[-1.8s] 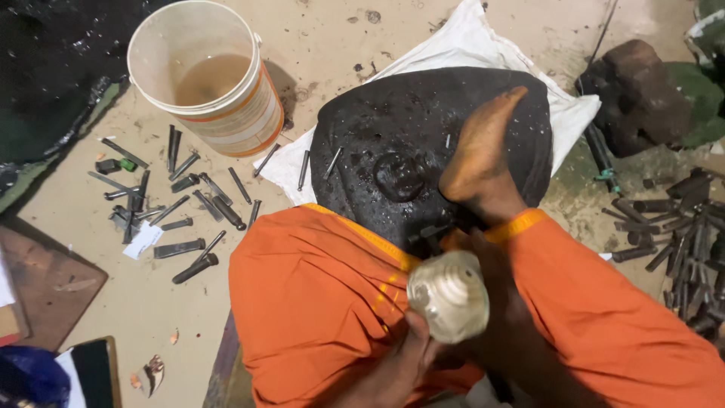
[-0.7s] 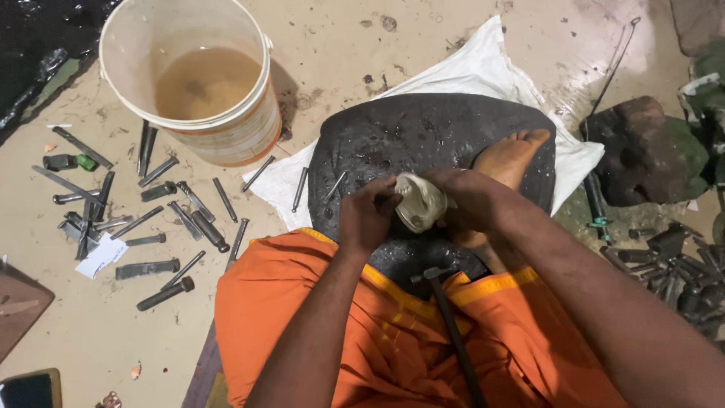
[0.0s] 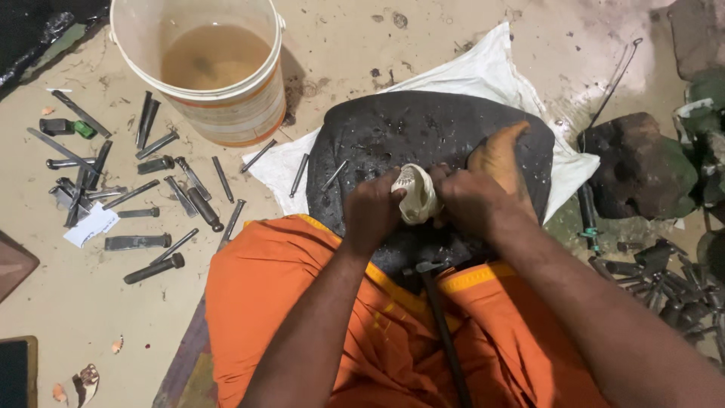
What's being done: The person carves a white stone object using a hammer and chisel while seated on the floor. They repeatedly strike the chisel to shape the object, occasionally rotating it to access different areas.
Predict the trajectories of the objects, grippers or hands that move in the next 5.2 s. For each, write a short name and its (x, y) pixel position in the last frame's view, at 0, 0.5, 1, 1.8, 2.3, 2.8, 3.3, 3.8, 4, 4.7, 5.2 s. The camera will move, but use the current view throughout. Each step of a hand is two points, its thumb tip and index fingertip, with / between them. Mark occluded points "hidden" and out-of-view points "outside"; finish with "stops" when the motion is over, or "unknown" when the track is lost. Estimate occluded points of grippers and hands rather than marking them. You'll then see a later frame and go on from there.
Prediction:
white carved conch-shaped object: (417, 194) (418, 198) (416, 192) (433, 188) stops
dark-handled hammer: (442, 323) (442, 323) (442, 323) (447, 310) (511, 296) (502, 243) (467, 239) (495, 239) (462, 237) (507, 222) (483, 214)
thin metal chisel: (299, 176) (299, 176) (304, 166) (311, 154) (409, 176) (419, 179) stops
left hand: (409, 189)/(401, 172) (409, 192)/(406, 173) (333, 161)/(326, 144) (308, 165)/(308, 161) (412, 184)/(413, 172) (420, 188)/(420, 175) (421, 180)/(418, 188) (426, 187)/(425, 182) (426, 186)/(428, 180) (428, 186)/(424, 182) (429, 187)/(420, 184)
right hand: (441, 208)/(441, 176) (431, 222)/(433, 177) (432, 213)/(431, 161) (451, 326)/(446, 301) (508, 329)/(505, 296) (514, 280)/(524, 235) (508, 270)/(512, 228) (522, 271)/(529, 244) (513, 272)/(513, 239) (535, 261)/(538, 232) (528, 256)/(531, 224)

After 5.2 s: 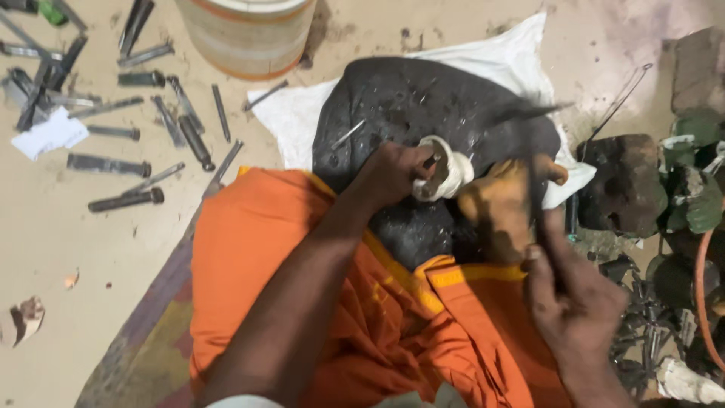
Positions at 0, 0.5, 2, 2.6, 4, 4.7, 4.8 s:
dark-handled hammer: (535, 198) (497, 208) (531, 204) (537, 206) (534, 240) (469, 228) (501, 227)
left hand: (434, 170)/(425, 165) (430, 169)/(430, 163) (426, 175)/(421, 174) (425, 177)/(420, 174) stops
right hand: (526, 254)/(534, 223) (516, 260)/(519, 230) (516, 260)/(526, 233) (519, 262)/(530, 233) (514, 288)/(527, 257) (493, 289)/(493, 249) (505, 282)/(514, 251)

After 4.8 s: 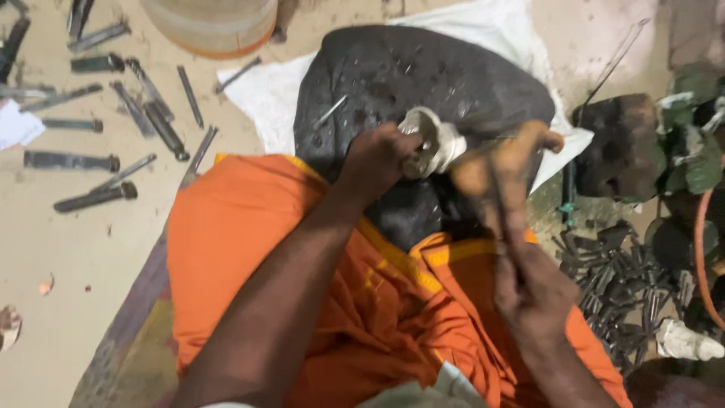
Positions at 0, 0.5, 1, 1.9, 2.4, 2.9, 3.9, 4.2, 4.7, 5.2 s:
dark-handled hammer: (500, 198) (482, 192) (471, 192) (490, 186) (479, 188) (472, 186) (535, 177) (552, 201) (474, 201) (516, 202)
thin metal chisel: (420, 145) (416, 144) (417, 147) (421, 146) (420, 144) (420, 143) (419, 142) (410, 126) (409, 143) (408, 144)
left hand: (415, 153)/(416, 150) (417, 151)/(413, 149) (419, 147)/(414, 146) (424, 148)/(421, 141) (426, 145)/(416, 143) (427, 147)/(415, 145) (421, 150)/(419, 142) (412, 139)/(414, 135) (409, 145)/(411, 139) (403, 145)/(405, 143)
right hand: (505, 254)/(513, 222) (504, 252)/(510, 217) (493, 246)/(493, 209) (508, 242)/(509, 206) (500, 240)/(504, 199) (518, 234)/(515, 207) (513, 236)/(523, 220) (523, 252)/(551, 215) (480, 250)/(493, 214) (495, 252)/(512, 214)

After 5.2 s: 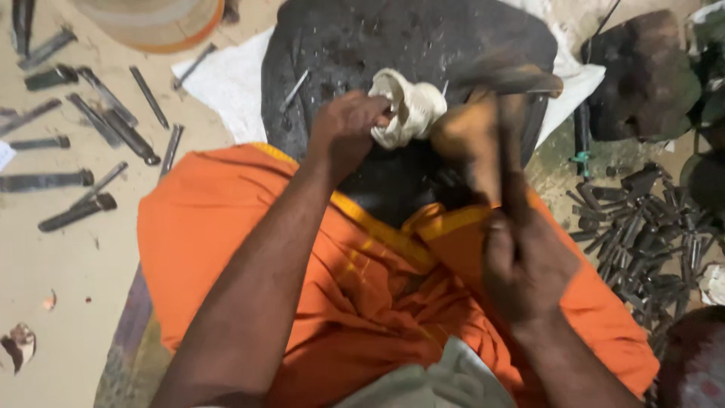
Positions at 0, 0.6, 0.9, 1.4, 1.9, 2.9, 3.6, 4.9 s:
dark-handled hammer: (509, 159) (550, 150) (545, 159) (504, 151) (461, 149) (519, 146) (477, 150) (451, 152)
left hand: (382, 114)/(384, 111) (383, 117)/(388, 116) (385, 118)/(393, 114) (388, 116)/(389, 113) (389, 117)/(393, 109) (393, 118)/(390, 111) stops
right hand: (492, 217)/(504, 173) (503, 206)/(510, 179) (502, 213)/(512, 186) (501, 202)/(514, 168) (492, 199)/(494, 151) (525, 181)/(534, 129) (502, 192)/(501, 145) (487, 218)/(475, 176)

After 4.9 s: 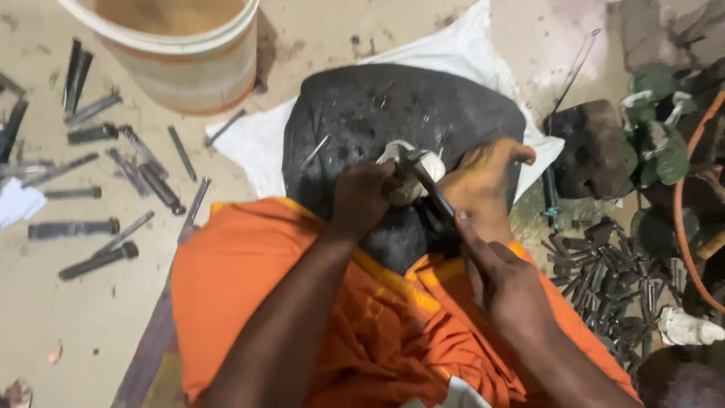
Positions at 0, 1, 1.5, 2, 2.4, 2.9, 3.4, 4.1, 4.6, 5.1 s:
dark-handled hammer: (446, 211) (487, 230) (527, 256) (482, 226) (483, 250) (511, 255) (480, 220) (444, 212) (485, 217) (540, 180)
right hand: (479, 269)/(468, 232) (483, 269)/(500, 235) (494, 279)/(507, 259) (465, 274)/(467, 249) (488, 278)/(506, 245) (474, 276)/(482, 253) (482, 273)/(493, 242) (487, 264)/(480, 234) (507, 250)/(515, 203) (514, 237)/(513, 199)

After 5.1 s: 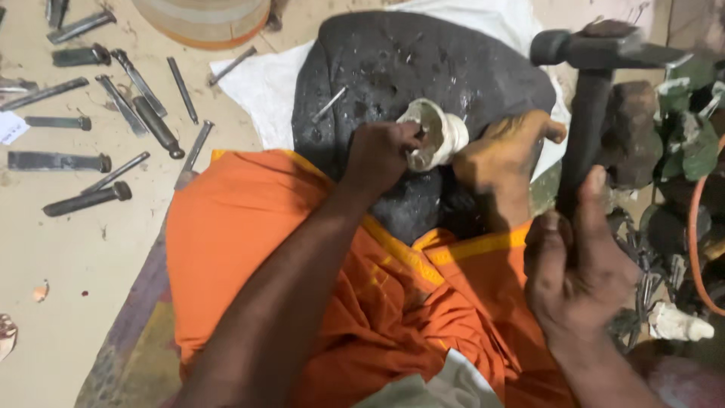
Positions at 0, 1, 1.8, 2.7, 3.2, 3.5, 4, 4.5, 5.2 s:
dark-handled hammer: (579, 156) (487, 187) (475, 197) (537, 187) (468, 199) (481, 187) (474, 176) (500, 192) (520, 177)
thin metal chisel: (418, 133) (411, 133) (398, 138) (405, 136) (404, 139) (406, 138) (408, 138) stops
left hand: (421, 141)/(418, 138) (413, 133)/(411, 126) (375, 145)/(402, 133) (397, 145)/(406, 139) (404, 145)/(410, 136) (407, 146)/(412, 136) (407, 144)/(412, 138) stops
right hand: (539, 216)/(545, 174) (505, 236)/(513, 193) (473, 240)/(486, 211) (497, 236)/(499, 222) (490, 244)/(491, 216) (505, 235)/(510, 196) (499, 232)/(493, 188) (525, 218)/(530, 177) (516, 220)/(525, 180)

